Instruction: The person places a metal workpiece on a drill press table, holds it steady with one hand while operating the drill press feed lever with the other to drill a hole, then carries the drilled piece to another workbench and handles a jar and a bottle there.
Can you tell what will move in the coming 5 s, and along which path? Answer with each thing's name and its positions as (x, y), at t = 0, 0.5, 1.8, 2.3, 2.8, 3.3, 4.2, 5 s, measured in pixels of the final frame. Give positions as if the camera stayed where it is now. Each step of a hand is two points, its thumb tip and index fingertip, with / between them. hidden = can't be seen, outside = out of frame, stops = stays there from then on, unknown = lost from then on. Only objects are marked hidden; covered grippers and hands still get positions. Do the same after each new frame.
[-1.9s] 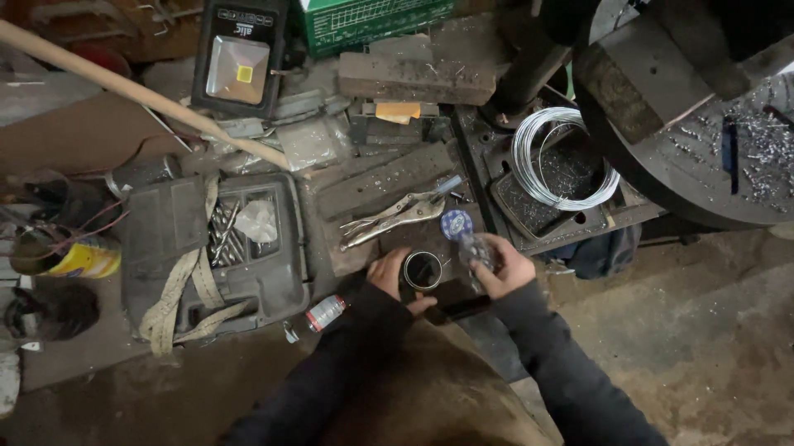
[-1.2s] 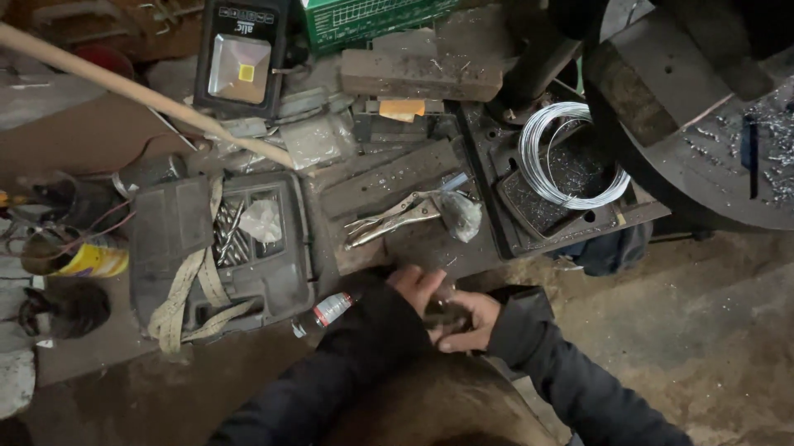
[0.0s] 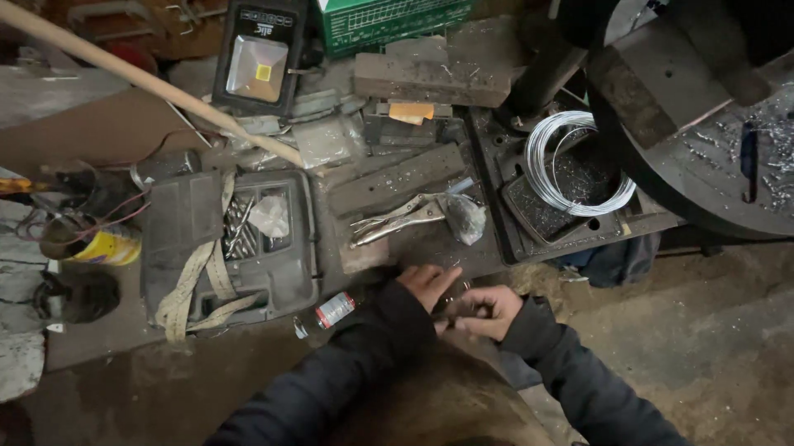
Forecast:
small glass jar: (457, 311) (437, 275) (492, 289) stops
locking pliers clamping a metal piece: (404, 217) (404, 217) (429, 210) (413, 207) (452, 301) (445, 309) (471, 321) (469, 328)
left hand: (446, 324)/(457, 269) (436, 298)/(427, 251) (396, 240)/(383, 224) (368, 280)/(368, 254) (388, 342)/(395, 317) (391, 342)/(395, 314) (396, 383)/(410, 353) (395, 397)/(408, 369)
right hand: (461, 326)/(452, 316) (485, 278)/(478, 258) (500, 270)/(497, 260) (519, 249)/(524, 240) (548, 240)/(554, 233) (538, 252)/(547, 238) (543, 301)/(539, 253) (532, 282)/(521, 277)

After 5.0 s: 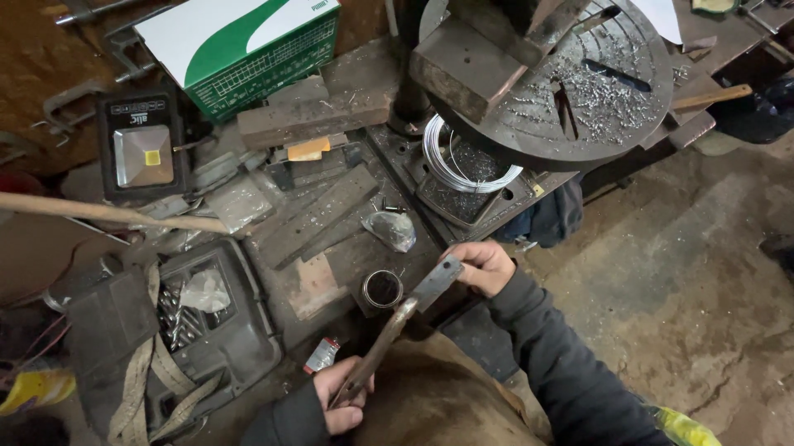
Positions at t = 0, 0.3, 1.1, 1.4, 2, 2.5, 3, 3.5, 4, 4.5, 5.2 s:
small glass jar: (382, 290) (382, 290) (382, 290) (382, 290) (382, 290) (382, 290) (382, 290) (382, 290) (380, 304) (378, 317) (365, 312)
small clear plastic bag of parts: (391, 229) (391, 229) (391, 229) (391, 229) (391, 229) (391, 229) (405, 246) (403, 281) (391, 311) (391, 304) hidden
locking pliers clamping a metal piece: (390, 334) (376, 328) (378, 331) (381, 326) (350, 285) (348, 268) (346, 270) (333, 278) stops
left hand: (357, 420)/(368, 389) (348, 410)/(368, 386) (346, 407)/(369, 384) (352, 401)/(367, 376) (334, 362)/(337, 343) (323, 317)/(314, 286) (326, 301)/(311, 276) (361, 323)/(340, 291) (395, 332)/(384, 301) (387, 321)/(385, 302) (406, 333)/(394, 300)
right hand: (454, 271)/(444, 270) (457, 265)/(439, 251) (450, 263)/(437, 264) (445, 269)/(436, 248) (420, 285)/(416, 272) (408, 320)/(398, 306) (413, 265)/(423, 222) (431, 280)/(414, 252) (409, 326)/(399, 279) (415, 315)/(413, 290) (412, 339)/(397, 311)

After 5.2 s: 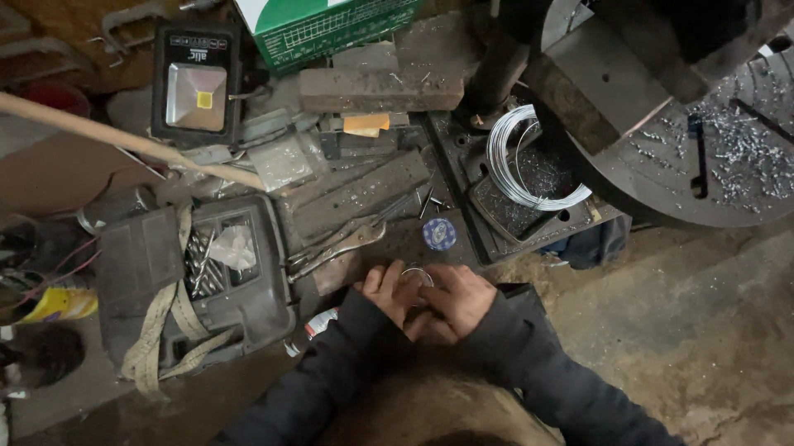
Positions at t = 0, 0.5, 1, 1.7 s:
small glass jar: (416, 286) (418, 297) outside outside
blue patterned jar lid: (439, 234) (438, 244) (404, 378) outside
left hand: (423, 315)/(418, 281) (422, 313)/(408, 266) (411, 402)/(399, 337) outside
right hand: (429, 322)/(421, 292) (441, 264)/(440, 222) (409, 391)/(388, 340) outside

